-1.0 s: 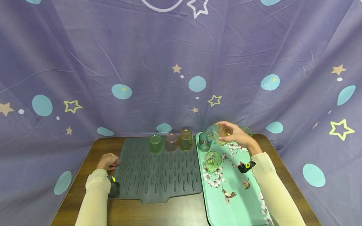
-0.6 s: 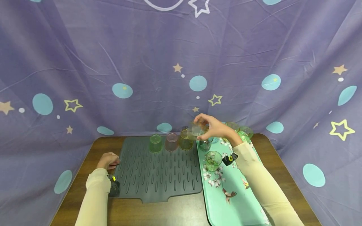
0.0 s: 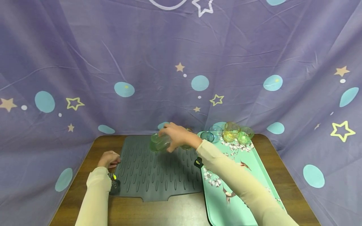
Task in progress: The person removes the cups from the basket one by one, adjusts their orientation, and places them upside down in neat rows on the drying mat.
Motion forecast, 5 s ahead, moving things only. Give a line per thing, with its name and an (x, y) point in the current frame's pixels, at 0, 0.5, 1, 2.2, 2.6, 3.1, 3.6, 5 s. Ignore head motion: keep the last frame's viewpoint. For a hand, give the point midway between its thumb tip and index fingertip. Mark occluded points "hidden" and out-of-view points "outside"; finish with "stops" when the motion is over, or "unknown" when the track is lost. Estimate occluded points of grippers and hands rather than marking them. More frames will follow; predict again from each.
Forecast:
pale yellow glass cup: (161, 141) (156, 151) (153, 155) (154, 156) stops
right hand: (159, 144) (151, 153) (148, 156) (146, 157) (145, 157) (150, 151) (187, 140) (214, 158)

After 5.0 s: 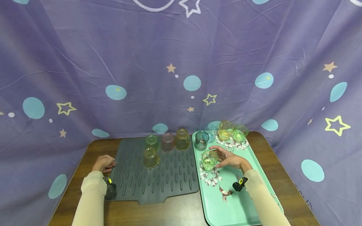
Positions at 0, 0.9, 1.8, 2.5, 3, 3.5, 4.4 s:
green glass cup: (210, 159) (210, 156) (202, 142) (181, 142) (169, 146) (166, 153) (167, 155)
right hand: (209, 157) (207, 155) (199, 139) (176, 145) (167, 150) (163, 153) (162, 159)

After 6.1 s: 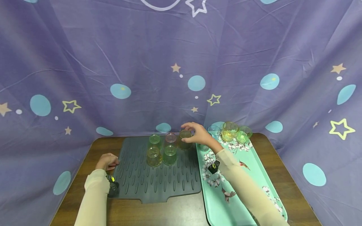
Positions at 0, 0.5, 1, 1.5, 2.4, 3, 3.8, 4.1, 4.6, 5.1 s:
dark gray glass cup: (204, 144) (204, 144) (204, 144) (204, 140) (205, 140) (205, 142) (206, 146) (206, 147) (207, 143) (208, 138)
right hand: (177, 134) (204, 130) (207, 140) (203, 141) (202, 139) (202, 141) (202, 145) (202, 145) (206, 139) (208, 133)

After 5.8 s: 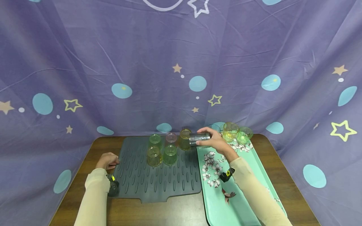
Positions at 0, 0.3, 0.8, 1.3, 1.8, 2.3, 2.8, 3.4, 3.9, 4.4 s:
dark gray glass cup: (199, 139) (191, 145) (186, 151) stops
right hand: (193, 138) (185, 147) (181, 151) (180, 153) (179, 155) (179, 154) (179, 155) (177, 153) (184, 139) (221, 117)

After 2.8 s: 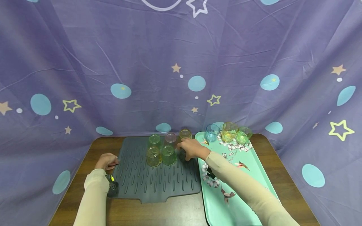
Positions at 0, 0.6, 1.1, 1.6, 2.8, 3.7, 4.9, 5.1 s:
light green glass cup: (243, 136) (243, 136) (243, 136) (243, 136) (243, 136) (243, 137) (249, 125) (244, 121)
right hand: (178, 155) (176, 153) (183, 139) (221, 117) (243, 131) (241, 135) (248, 119) (244, 114)

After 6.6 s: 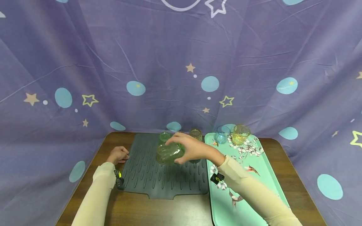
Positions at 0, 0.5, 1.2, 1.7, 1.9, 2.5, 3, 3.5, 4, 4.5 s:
light green glass cup: (171, 153) (164, 168) stops
right hand: (166, 153) (160, 169) (158, 173) (158, 172) (158, 171) (156, 169) (163, 153) (214, 113) (247, 117) (244, 128)

